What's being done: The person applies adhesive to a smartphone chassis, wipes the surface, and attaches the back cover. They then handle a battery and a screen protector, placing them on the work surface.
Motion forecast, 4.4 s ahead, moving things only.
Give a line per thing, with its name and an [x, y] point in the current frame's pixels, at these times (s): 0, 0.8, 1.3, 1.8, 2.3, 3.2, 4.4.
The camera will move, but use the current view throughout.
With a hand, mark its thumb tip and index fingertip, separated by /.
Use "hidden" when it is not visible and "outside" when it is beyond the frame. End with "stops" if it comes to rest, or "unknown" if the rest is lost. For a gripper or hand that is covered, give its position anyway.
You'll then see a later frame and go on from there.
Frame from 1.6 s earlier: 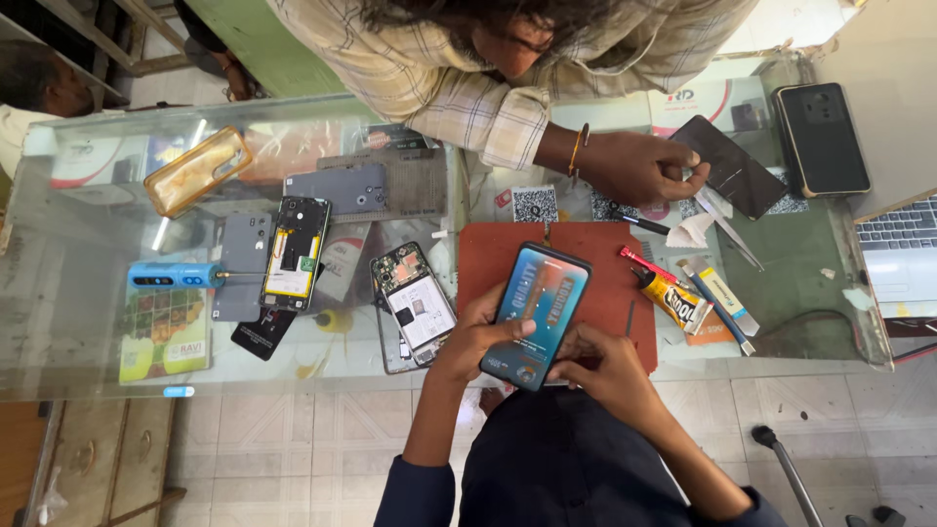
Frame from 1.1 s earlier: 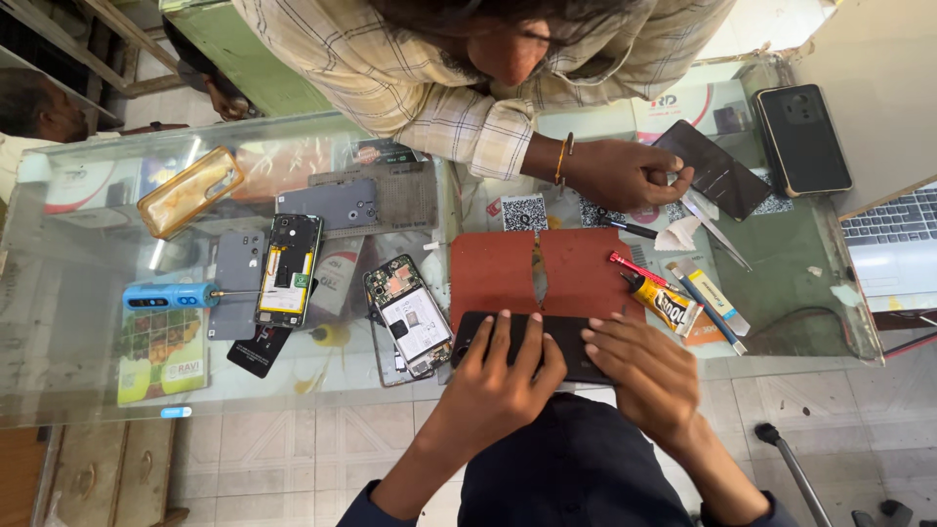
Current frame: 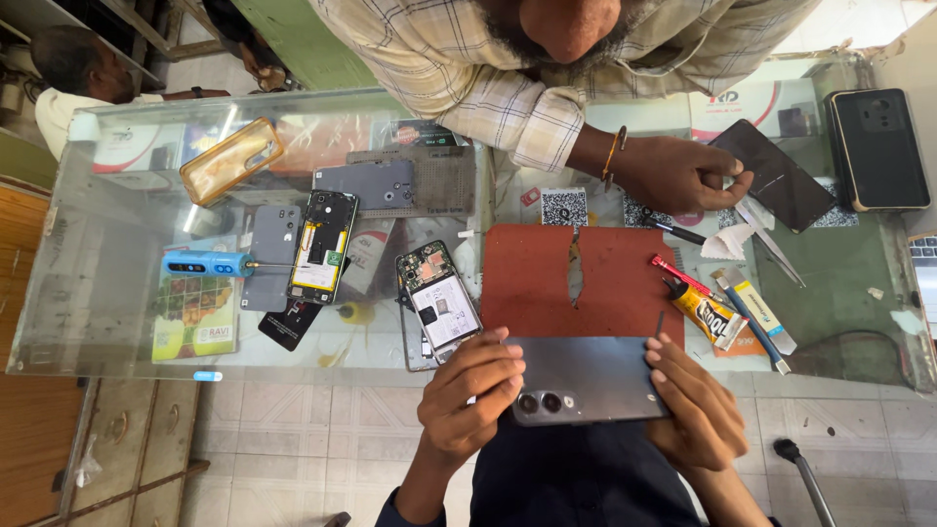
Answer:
dark smartphone: [589, 381] [584, 382] [608, 405] [609, 411] [610, 417] [605, 416] [599, 407]
left hand: [515, 367]/[517, 373] [552, 350]/[566, 320] [572, 383]/[578, 395] [579, 401]/[580, 409] [579, 408]/[577, 415] [574, 398]/[574, 396] [570, 413]/[567, 416]
right hand: [666, 378]/[663, 367] [603, 390]/[610, 361] [608, 382]/[609, 345] [604, 398]/[609, 367] [600, 403]/[605, 376] [613, 397]/[605, 381] [587, 413]/[590, 391]

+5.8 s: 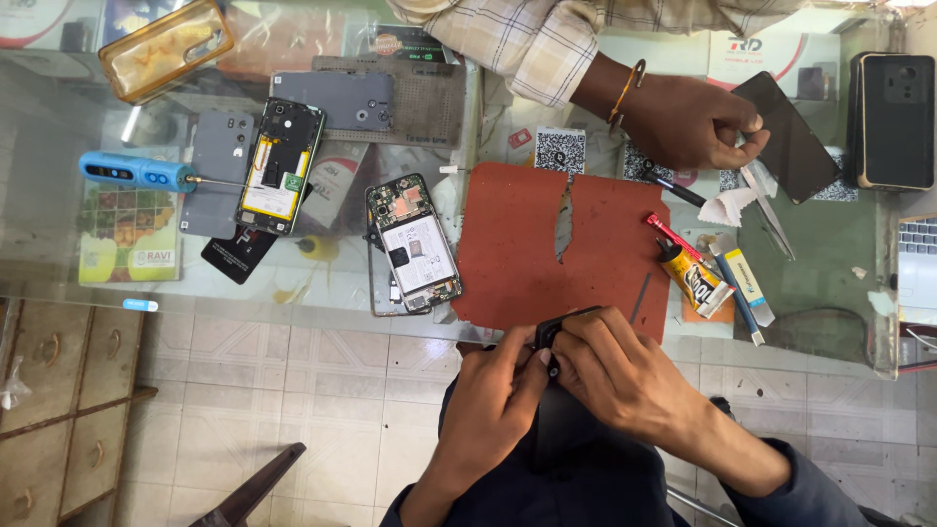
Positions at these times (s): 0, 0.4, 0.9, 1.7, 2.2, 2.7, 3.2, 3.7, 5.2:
dark smartphone: [559, 381] [561, 383] [566, 380] [585, 371] [580, 363] [562, 351] [572, 274] [568, 270] hidden
left hand: [546, 359]/[550, 337] [544, 359]/[546, 337] [536, 352]/[540, 345] [587, 364]/[563, 333] [582, 357]/[560, 347] [558, 347]/[542, 337] [503, 286]/[516, 279] [501, 311]/[521, 271] unknown
right hand: [557, 359]/[564, 336] [583, 338]/[590, 330] [593, 350]/[601, 311] [600, 348]/[602, 337] [595, 346]/[596, 350] [591, 356]/[587, 338] [616, 317]/[619, 292] [584, 325]/[579, 294] unknown

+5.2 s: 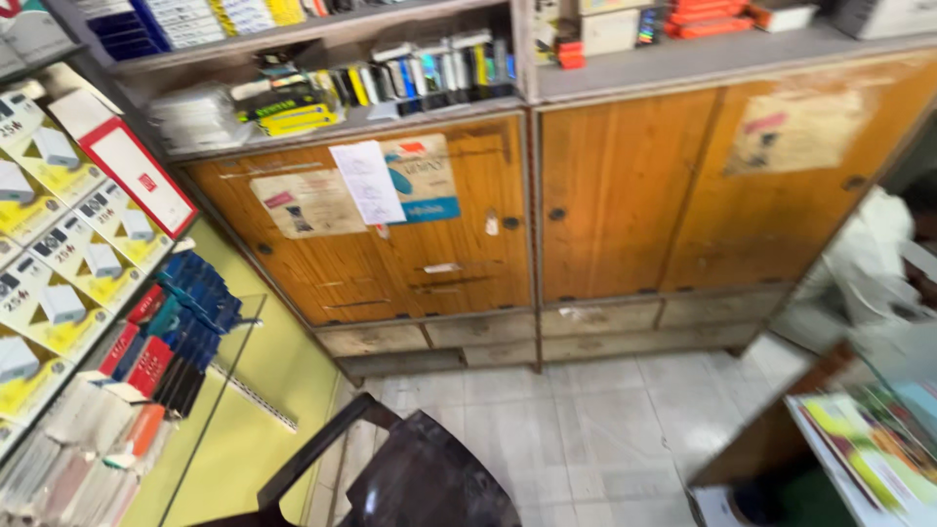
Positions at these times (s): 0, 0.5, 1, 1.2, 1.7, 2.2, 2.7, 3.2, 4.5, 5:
black Super X screen protector sheet: hidden [487, 92] [487, 92] [487, 92] [497, 146] [770, 364] outside hidden hidden hidden

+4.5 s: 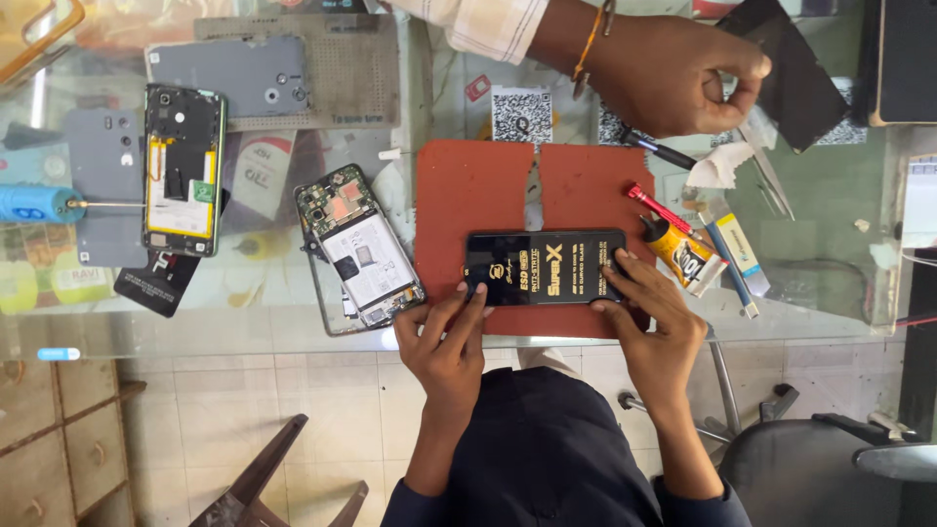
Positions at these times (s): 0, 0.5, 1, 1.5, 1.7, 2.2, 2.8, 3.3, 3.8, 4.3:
black Super X screen protector sheet: [546, 268] [540, 268] [522, 284] [644, 334] [695, 287] [705, 307] [706, 315] [778, 299] outside outside
clear film with printed lettering: [545, 265] [545, 265] [545, 265] [545, 265] [545, 265] [545, 265] [561, 262] [667, 276] outside [859, 238]
left hand: [487, 307]/[482, 285] [491, 305]/[483, 285] [481, 307]/[471, 283] [466, 279]/[455, 258] [464, 273]/[456, 264] [473, 276]/[466, 275] [617, 285]/[614, 271] [800, 304]/[779, 288] outside [876, 165]/[900, 130]
right hand: [595, 303]/[609, 267] [595, 304]/[610, 267] [527, 291]/[542, 222] [634, 279]/[644, 273] [660, 234]/[672, 237] [682, 245]/[663, 224] [677, 253]/[670, 223] [727, 279]/[732, 258] [935, 417]/outside [863, 480]/[864, 467]

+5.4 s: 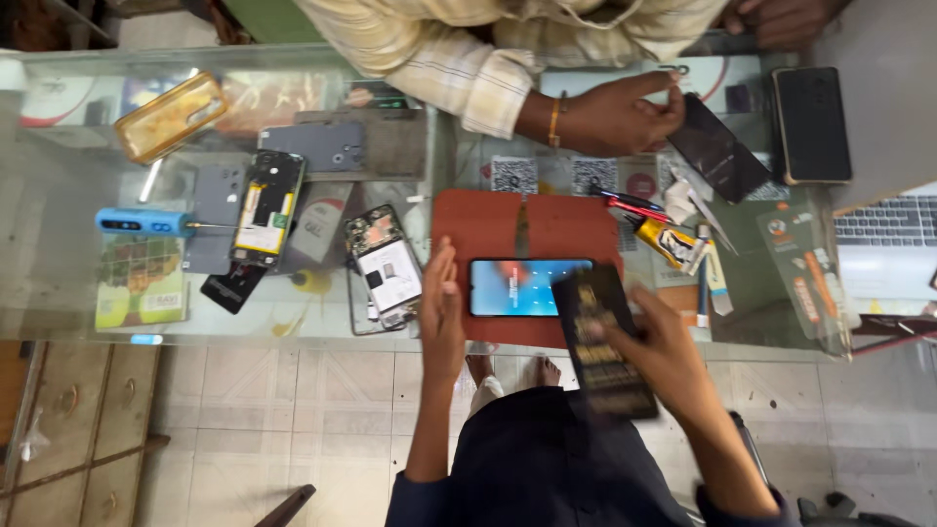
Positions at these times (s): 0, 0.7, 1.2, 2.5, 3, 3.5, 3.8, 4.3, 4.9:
black Super X screen protector sheet: [603, 344] [498, 280] [516, 278] [501, 278] [494, 279] [629, 294] [555, 346] [404, 378] [342, 368]
left hand: [448, 283]/[446, 244] [451, 271]/[458, 234] [451, 270]/[460, 234] [445, 270]/[453, 231] [451, 266]/[459, 231] [450, 276]/[457, 238] [446, 312]/[459, 287] [345, 370]/[354, 370] [310, 393]/[317, 391]
right hand: [598, 338]/[607, 318] [492, 260]/[507, 250] [513, 259]/[528, 251] [494, 261]/[503, 243] [489, 262]/[499, 245] [623, 276]/[635, 264] [556, 338]/[551, 315] [396, 394]/[393, 336] [351, 403]/[341, 313]

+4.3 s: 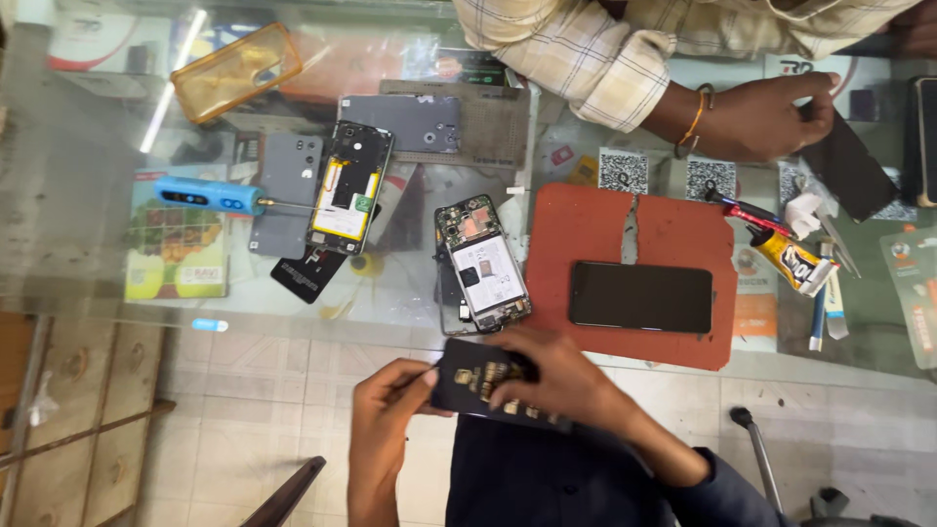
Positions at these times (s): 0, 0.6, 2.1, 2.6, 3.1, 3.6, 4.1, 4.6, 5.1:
black Super X screen protector sheet: [502, 386] [432, 371] [374, 313] stops
clear tempered glass protector: hidden [451, 362] [901, 337] [637, 296] stops
left hand: [432, 372]/[440, 371] [380, 389]/[387, 387] [704, 423]/[735, 399] [532, 332]/[523, 316] [589, 331]/[569, 306] stops
right hand: [492, 402]/[487, 339] [465, 418]/[447, 316] [858, 362]/[880, 290] [657, 342]/[648, 266] [650, 343]/[639, 269] stops

